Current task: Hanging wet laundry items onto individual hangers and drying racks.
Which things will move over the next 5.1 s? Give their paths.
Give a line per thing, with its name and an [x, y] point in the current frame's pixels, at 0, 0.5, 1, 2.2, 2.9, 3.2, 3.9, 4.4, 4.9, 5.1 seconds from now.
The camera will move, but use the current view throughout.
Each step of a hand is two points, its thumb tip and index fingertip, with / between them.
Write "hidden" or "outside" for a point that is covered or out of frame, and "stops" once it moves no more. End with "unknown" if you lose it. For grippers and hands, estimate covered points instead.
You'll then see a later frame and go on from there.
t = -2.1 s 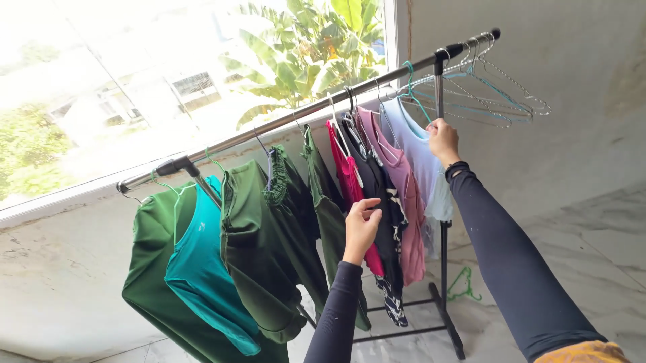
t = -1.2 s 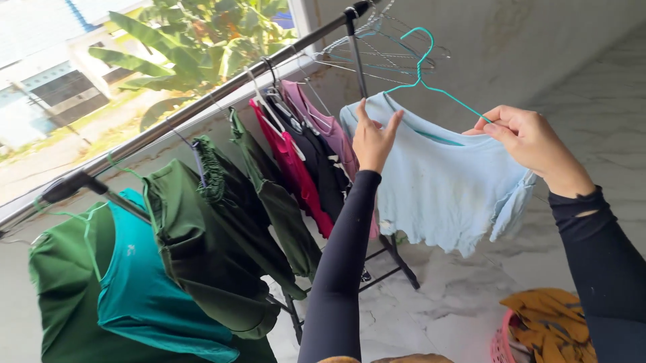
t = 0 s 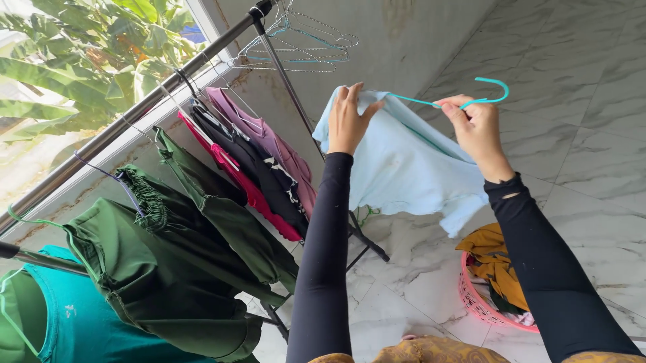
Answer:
light blue shirt: [409, 166] [418, 182] [405, 200] [366, 151] [357, 135] [366, 194] [366, 227] [332, 190] [311, 186] [305, 194]
teal hanger: [432, 107] [439, 124] [415, 135] [382, 101] [408, 111] [418, 124] [420, 140] [353, 71] [255, 38] [241, 55]
left hand: [371, 98]/[359, 88] [352, 117]/[355, 115] [389, 130]/[374, 119] [421, 192]/[414, 185] [388, 190]/[389, 187] [345, 157]/[332, 150] [344, 137]/[337, 144] [304, 119]/[295, 127] [284, 137]/[277, 128] [272, 144]/[268, 136]
right hand: [444, 104]/[439, 106] [456, 105]/[449, 110] [423, 117]/[417, 121] [384, 76]/[377, 81] [402, 50]/[393, 55] [414, 98]/[411, 98] [416, 125]/[412, 131] [430, 54]/[412, 63] [298, 22]/[292, 33] [279, 38]/[276, 48]

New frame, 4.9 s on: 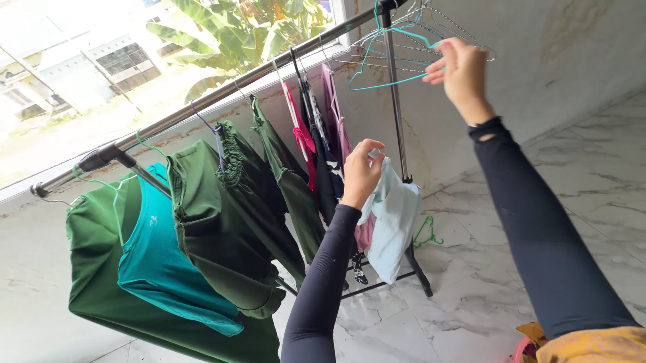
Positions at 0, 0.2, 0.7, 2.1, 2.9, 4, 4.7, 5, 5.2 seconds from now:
light blue shirt: [392, 220] [385, 226] [380, 237] outside stops
teal hanger: [396, 58] [373, 66] stops
pink long-sleeve top: [341, 136] [341, 136] [341, 136] [341, 136] [341, 136] [434, 204] [461, 227] [443, 227] [437, 222]
silver wire hanger: [331, 86] [331, 86] [331, 86] [331, 86] [331, 86] [421, 119] [504, 160] [484, 170] [513, 197]
left hand: [383, 155]/[379, 144] [368, 158]/[367, 149] [396, 161]/[400, 148] [408, 142]/[408, 136] [316, 155]/[306, 139] [377, 105]/[348, 83] [410, 102]/[410, 96] [386, 96]/[386, 90] [366, 100]/[371, 98]
right hand: [448, 40]/[436, 48] [418, 48]/[411, 57] [420, 176]/[421, 130] [582, 242]/[593, 225] [344, 85]/[335, 76] [470, 145]/[442, 119] [506, 156]/[493, 142] [507, 169]/[496, 158] [535, 172]/[525, 160]

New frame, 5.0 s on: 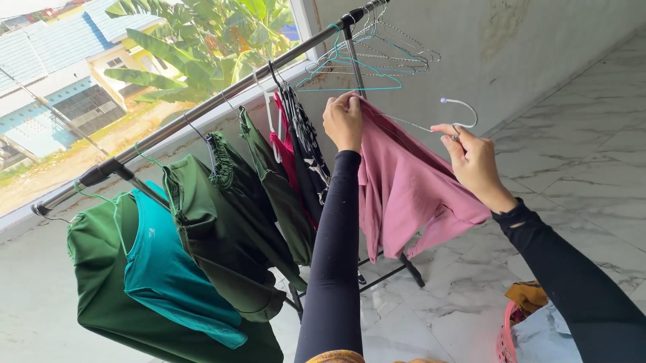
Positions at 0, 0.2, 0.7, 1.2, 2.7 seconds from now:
pink long-sleeve top: [409, 187] [405, 186] [391, 213] [352, 213] [473, 189]
silver wire hanger: [429, 136] [451, 152] [394, 94] [332, 85] [340, 90]
left hand: [352, 96]/[352, 92] [337, 103]/[340, 102] [374, 138]/[372, 138] [335, 166]/[334, 164] [422, 154]/[435, 128]
right hand: [445, 135]/[437, 128] [464, 134]/[456, 127] [402, 60]/[402, 57] [338, 61]/[335, 63] [483, 180]/[493, 185]

